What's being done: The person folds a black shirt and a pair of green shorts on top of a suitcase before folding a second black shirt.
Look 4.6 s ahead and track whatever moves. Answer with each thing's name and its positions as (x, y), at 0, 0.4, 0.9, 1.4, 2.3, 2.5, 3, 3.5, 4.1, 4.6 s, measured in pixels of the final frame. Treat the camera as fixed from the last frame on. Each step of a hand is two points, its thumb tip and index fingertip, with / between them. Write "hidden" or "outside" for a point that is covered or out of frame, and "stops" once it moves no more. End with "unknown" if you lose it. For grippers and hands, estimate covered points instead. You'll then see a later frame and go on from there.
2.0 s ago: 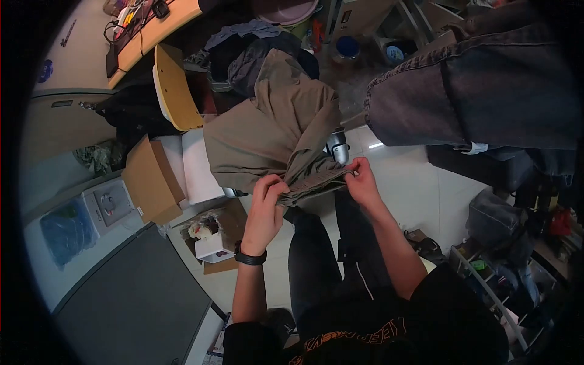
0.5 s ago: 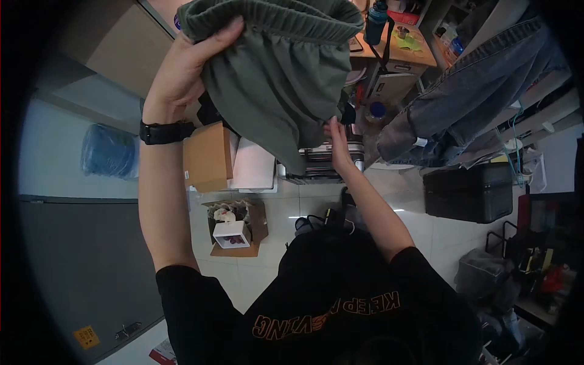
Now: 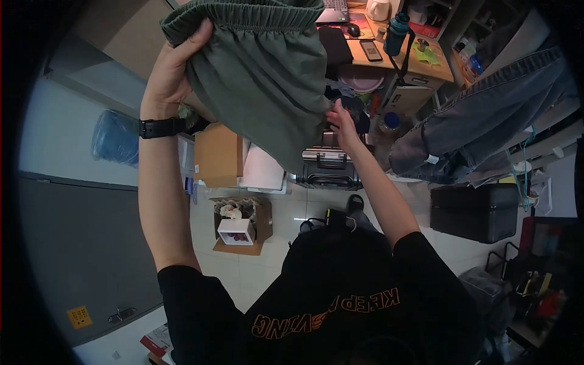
olive green shorts: (265, 78) (211, 99) (213, 119) (246, 142) (329, 151) (331, 147) (330, 151) (329, 161) (330, 173) (327, 172)
left hand: (193, 30)/(210, 13) (117, 71)/(130, 49) (117, 95)/(126, 83) (178, 147)/(176, 130) (324, 135)/(318, 123) (321, 140)/(315, 126) (315, 137)/(311, 126) (313, 194)/(300, 184) (305, 208)/(305, 207) (301, 208)/(299, 205)
right hand: (341, 100)/(328, 108) (291, 136)/(297, 151) (302, 126)/(301, 108) (356, 171)/(353, 161) (331, 139)/(336, 124) (342, 139)/(345, 127) (336, 127)/(338, 125) (355, 190)/(369, 187) (356, 209)/(353, 215) (349, 216)/(349, 219)

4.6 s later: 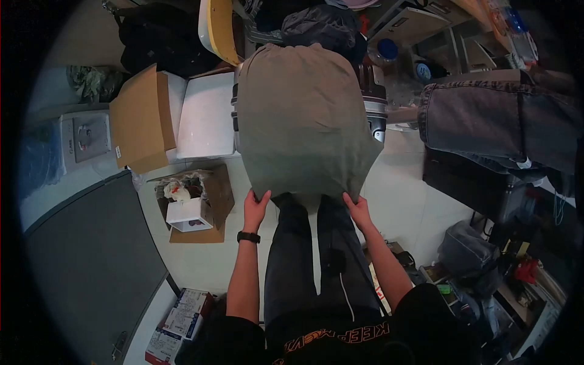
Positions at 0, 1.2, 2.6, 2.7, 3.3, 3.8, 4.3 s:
olive green shorts: (304, 126) (304, 116) (295, 108) (295, 107) (295, 135) (292, 153) (294, 116)
left hand: (269, 191)/(265, 185) (339, 203)/(337, 191) (274, 165)/(258, 154) (273, 168)/(261, 158) (264, 220)/(266, 219) (257, 243)/(252, 225) (248, 88)/(249, 91)
right hand: (343, 195)/(341, 196) (371, 154)/(370, 156) (330, 165)/(342, 150) (327, 169)/(334, 154) (333, 218)/(339, 208) (332, 249)/(332, 227) (350, 97)/(354, 98)

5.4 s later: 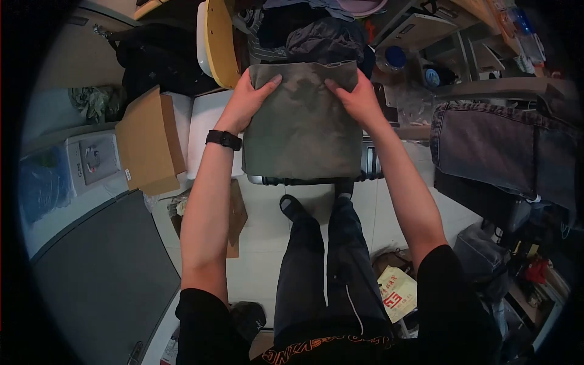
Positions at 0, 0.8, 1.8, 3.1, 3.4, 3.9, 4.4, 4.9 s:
olive green shorts: (303, 123) (320, 151) (336, 132) (273, 108) stops
black garment: hidden hidden outside (392, 97) (313, 145) (299, 138) (304, 143) (331, 141)
left hand: (281, 78)/(272, 71) (285, 115)/(273, 94) outside (328, 86)/(335, 71) (287, 201)/(286, 184) (262, 151)/(278, 152) (280, 147)/(287, 142) (295, 121)/(299, 122)
right hand: (325, 82)/(336, 70) (361, 111)/(366, 94) (371, 127)/(386, 102) (431, 107)/(406, 97) (324, 112)/(371, 75) (277, 133)/(305, 113) (299, 122)/(306, 120) (392, 147)/(389, 144)

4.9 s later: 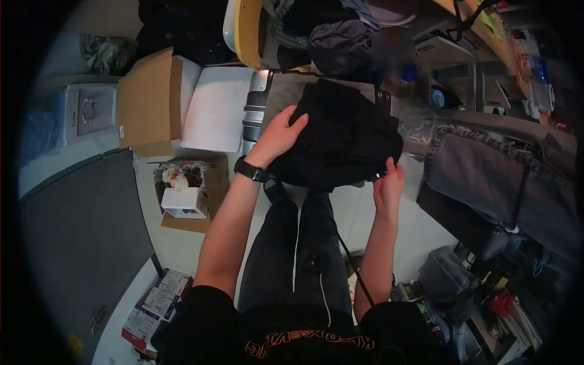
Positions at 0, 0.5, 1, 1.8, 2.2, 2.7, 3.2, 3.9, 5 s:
black garment: (338, 137) (352, 137) (347, 145) (355, 148) (364, 151) (400, 151) (357, 154) (359, 148) hidden
left hand: (307, 111)/(309, 113) (291, 108)/(301, 108) (313, 118)/(312, 115) (346, 106)/(342, 111) (344, 124)/(349, 106) (353, 196)/(404, 166) (365, 135)/(357, 110) (353, 114)/(353, 85) unknown
right hand: (390, 155)/(387, 152) (297, 132)/(324, 115) (379, 155)/(376, 151) (381, 135)/(394, 129) (382, 153)/(396, 145) (374, 204)/(375, 190) (389, 142)/(398, 133) (380, 133)/(386, 127) (437, 205)/(451, 187)

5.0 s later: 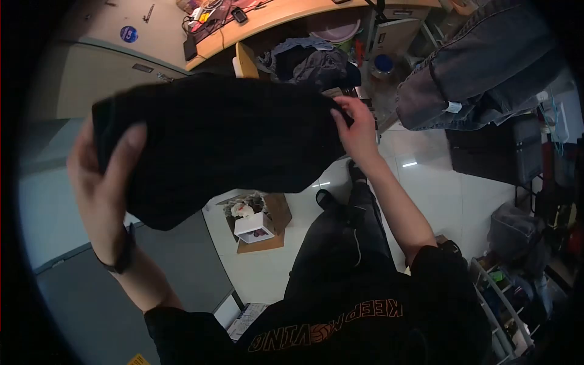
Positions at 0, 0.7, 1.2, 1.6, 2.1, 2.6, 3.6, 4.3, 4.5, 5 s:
black garment: (224, 137) (248, 178) (254, 171) (240, 170) (219, 140) (162, 217) (170, 216) (149, 194) (136, 199) (200, 133)
left hand: (133, 140)/(127, 115) (157, 102)/(150, 55) (233, 62)/(208, 16) (141, 89)/(140, 38) (119, 146)/(116, 85) (117, 190)/(98, 150) (120, 180)/(95, 128) (109, 160)/(84, 121) (100, 168)/(77, 130) (77, 163)/(60, 134)
right hand: (334, 112)/(336, 102) (251, 141)/(241, 109) (256, 99)/(273, 59) (372, 127)/(359, 131) (332, 158)/(323, 167) (333, 141)/(334, 136) unknown

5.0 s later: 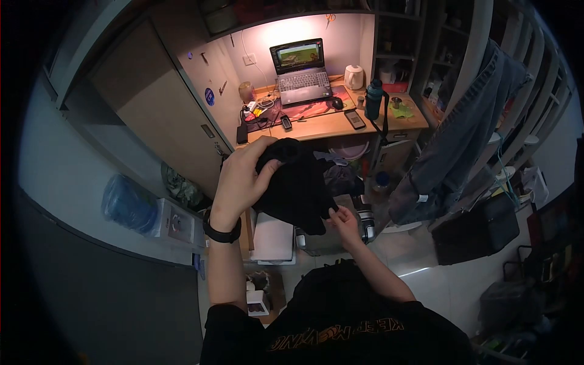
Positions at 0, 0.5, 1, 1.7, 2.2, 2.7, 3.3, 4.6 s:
black garment: (297, 187) (293, 198) (308, 205) (306, 193) (300, 217) (323, 245) (331, 218) (339, 219)
left hand: (272, 161)/(271, 144) (262, 169)/(259, 154) (243, 181)/(240, 169) (245, 160)/(236, 152) (251, 194)/(239, 184) (279, 249)/(268, 238) (284, 217)/(278, 220) (345, 191)/(343, 191)
right hand: (330, 210)/(333, 206) (341, 212)/(335, 198) (366, 197)/(366, 183) (380, 180)/(382, 175) (365, 220)/(368, 205) (388, 229)/(382, 224) (308, 222)/(308, 207) (373, 201)/(374, 203)

